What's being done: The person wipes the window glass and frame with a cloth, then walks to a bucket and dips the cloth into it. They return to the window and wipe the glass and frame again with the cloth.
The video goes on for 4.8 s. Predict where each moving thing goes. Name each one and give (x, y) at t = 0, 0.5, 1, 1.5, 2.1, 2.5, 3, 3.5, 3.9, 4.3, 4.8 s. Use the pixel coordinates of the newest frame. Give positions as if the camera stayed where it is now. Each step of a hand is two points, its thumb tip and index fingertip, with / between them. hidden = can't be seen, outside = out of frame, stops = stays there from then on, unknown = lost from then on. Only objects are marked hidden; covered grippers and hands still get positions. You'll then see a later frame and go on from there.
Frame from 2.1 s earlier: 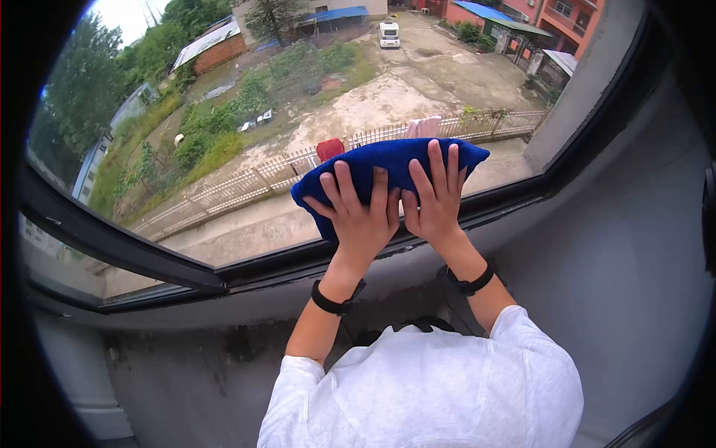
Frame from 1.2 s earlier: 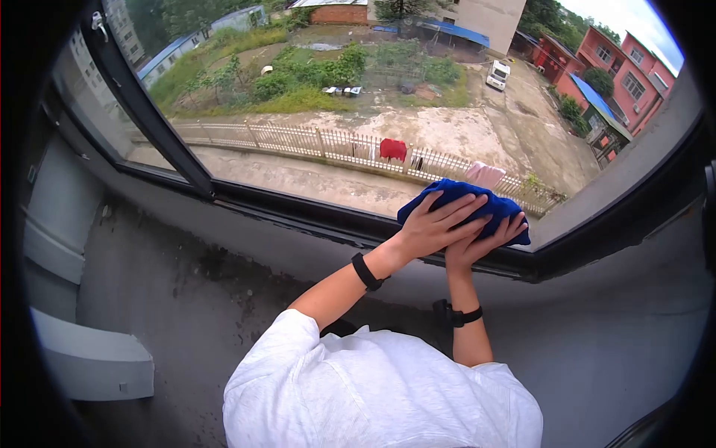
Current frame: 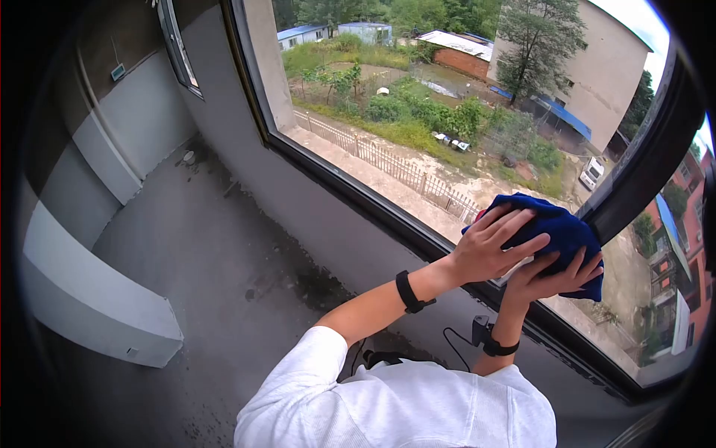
blue cleaning cloth: (543, 237) (398, 118) (273, 82) (319, 80) (506, 188) (320, 63) (261, 64) (445, 41) (538, 170) (302, 40) (260, 52)
left hand: (524, 251)/(547, 238) (390, 138)/(391, 112) (267, 90)/(260, 75) (311, 90)/(303, 70) (496, 210)/(515, 191) (320, 76)/(317, 57) (264, 79)/(256, 62) (445, 49)/(456, 8) (530, 191)/(559, 168) (302, 50)/(291, 26) (257, 61)/(249, 43)
right hand: (558, 251)/(584, 246) (401, 131)/(436, 114) (271, 91)/(273, 72) (317, 89)/(323, 70) (519, 206)/(548, 198) (320, 64)/(329, 45) (236, 72)/(244, 54) (437, 58)/(497, 42) (526, 189)/(577, 190) (274, 58)/(298, 28) (232, 73)/(247, 49)

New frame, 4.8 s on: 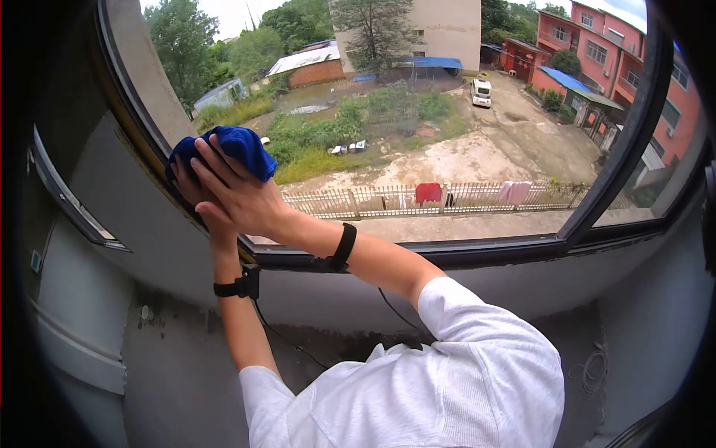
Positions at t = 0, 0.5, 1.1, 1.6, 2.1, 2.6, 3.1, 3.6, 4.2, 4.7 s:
blue cleaning cloth: (224, 157) (592, 95) (422, 90) (197, 186) (556, 132) (508, 194) (243, 228) (411, 225) (527, 235) (271, 257)
left hand: (226, 173)/(195, 150) (595, 101)/(592, 62) (423, 112)/(410, 62) (204, 209)/(170, 191) (556, 143)/(556, 110) (513, 210)/(520, 186) (260, 224)/(226, 210) (433, 237)/(397, 210) (532, 247)/(546, 227) (263, 263)/(248, 255)
right hand: (199, 210)/(199, 162) (599, 109)/(613, 76) (403, 106)/(433, 61) (181, 231)/(174, 194) (563, 145)/(590, 119) (523, 213)/(544, 189) (237, 258)/(223, 232) (397, 253)/(413, 228) (520, 241)/(538, 226) (272, 277)/(263, 254)

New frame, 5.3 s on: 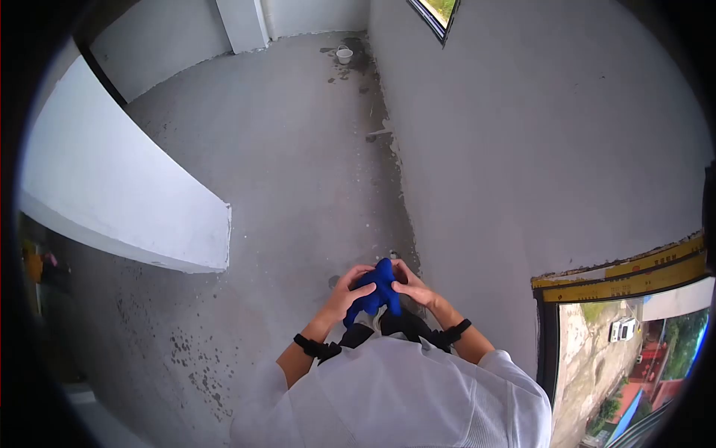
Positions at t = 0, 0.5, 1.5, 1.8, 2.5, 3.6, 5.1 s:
blue cleaning cloth: (377, 289) (365, 147) (345, 24) (347, 13) outside outside outside
left hand: (374, 284)/(374, 269) (353, 142)/(357, 139) (337, 22)/(336, 21) (340, 12)/(338, 14) outside outside outside
right hand: (390, 285)/(386, 265) (364, 143)/(359, 142) (352, 27)/(359, 26) (355, 13)/(360, 13) outside outside outside

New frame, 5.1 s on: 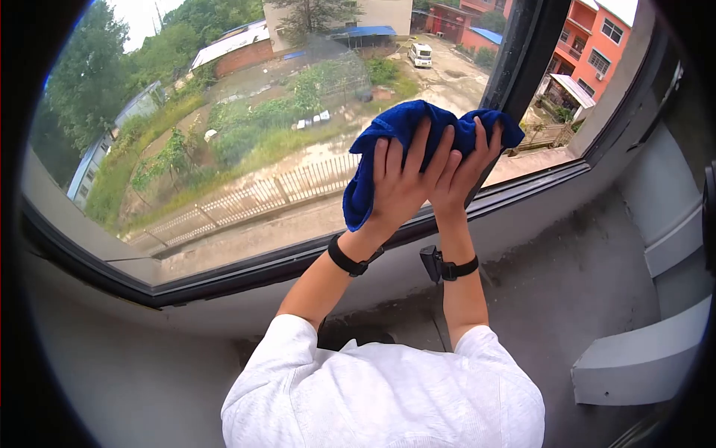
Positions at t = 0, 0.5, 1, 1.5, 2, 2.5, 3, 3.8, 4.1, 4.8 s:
blue cleaning cloth: (423, 146) (346, 224) (144, 285) (244, 237) (412, 201) (139, 238) (90, 242) (390, 73) (95, 152) (77, 178)
left hand: (443, 158)/(444, 134) (348, 235)/(366, 221) (151, 294)/(133, 285) (263, 253)/(236, 231) (418, 223)/(441, 206) (152, 252)/(143, 239) (120, 250)/(89, 245) (401, 96)/(407, 51) (103, 174)/(84, 147) (103, 192)/(62, 193)
right hand: (454, 150)/(479, 120) (362, 226)/(389, 205) (145, 312)/(134, 289) (254, 249)/(248, 232) (437, 203)/(461, 187) (126, 257)/(117, 226) (86, 258)/(71, 234) (422, 64)/(480, 28) (79, 169)/(84, 105) (58, 219)/(45, 178)

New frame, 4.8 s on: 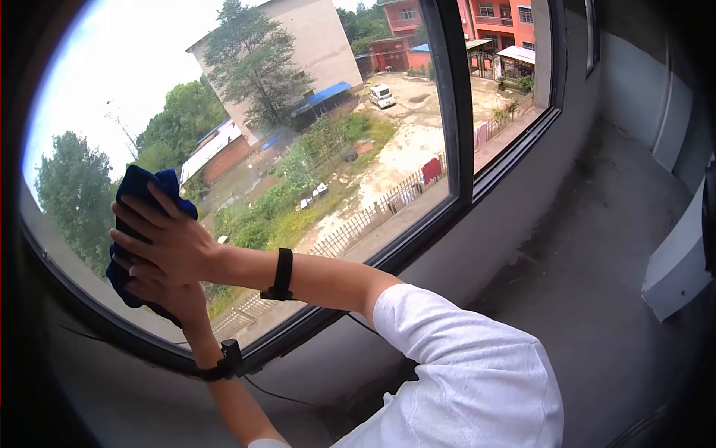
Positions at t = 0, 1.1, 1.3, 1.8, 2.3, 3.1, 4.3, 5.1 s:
blue cleaning cloth: (151, 237) (169, 282) (142, 331) (294, 165) (418, 178) (185, 350) (312, 298) (322, 292)
left hand: (175, 253)/(134, 252) (197, 295)/(164, 298) (159, 329)/(132, 335) (312, 174)/(282, 160) (430, 186)/(430, 162) (210, 341)/(183, 351) (321, 307)/(316, 295) (330, 301)/(311, 290)
right hand: (135, 271)/(118, 234) (154, 323)/(138, 293) (143, 371)/(129, 347) (288, 163)/(284, 129) (434, 159)/(443, 135) (192, 372)/(173, 362) (306, 301)/(313, 272) (330, 296)/(322, 277)

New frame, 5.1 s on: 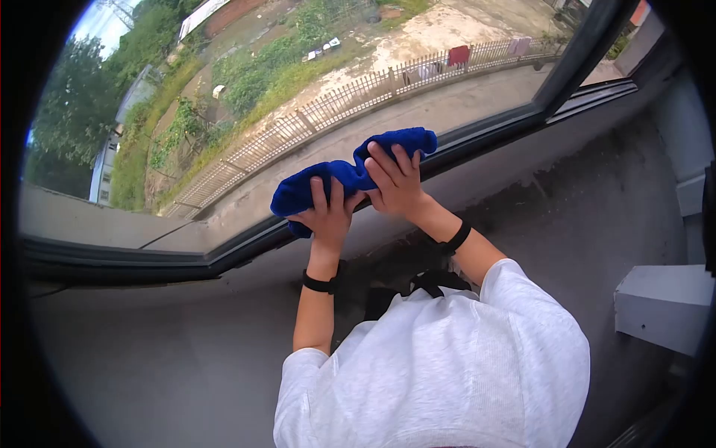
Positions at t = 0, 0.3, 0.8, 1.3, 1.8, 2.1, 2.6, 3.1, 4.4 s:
blue cleaning cloth: (352, 177) (508, 118) hidden hidden hidden hidden hidden hidden hidden
left hand: (357, 188)/(335, 171) (500, 135)/(517, 114) unknown
right hand: (364, 186)/(360, 158) (524, 118)/(543, 97) unknown

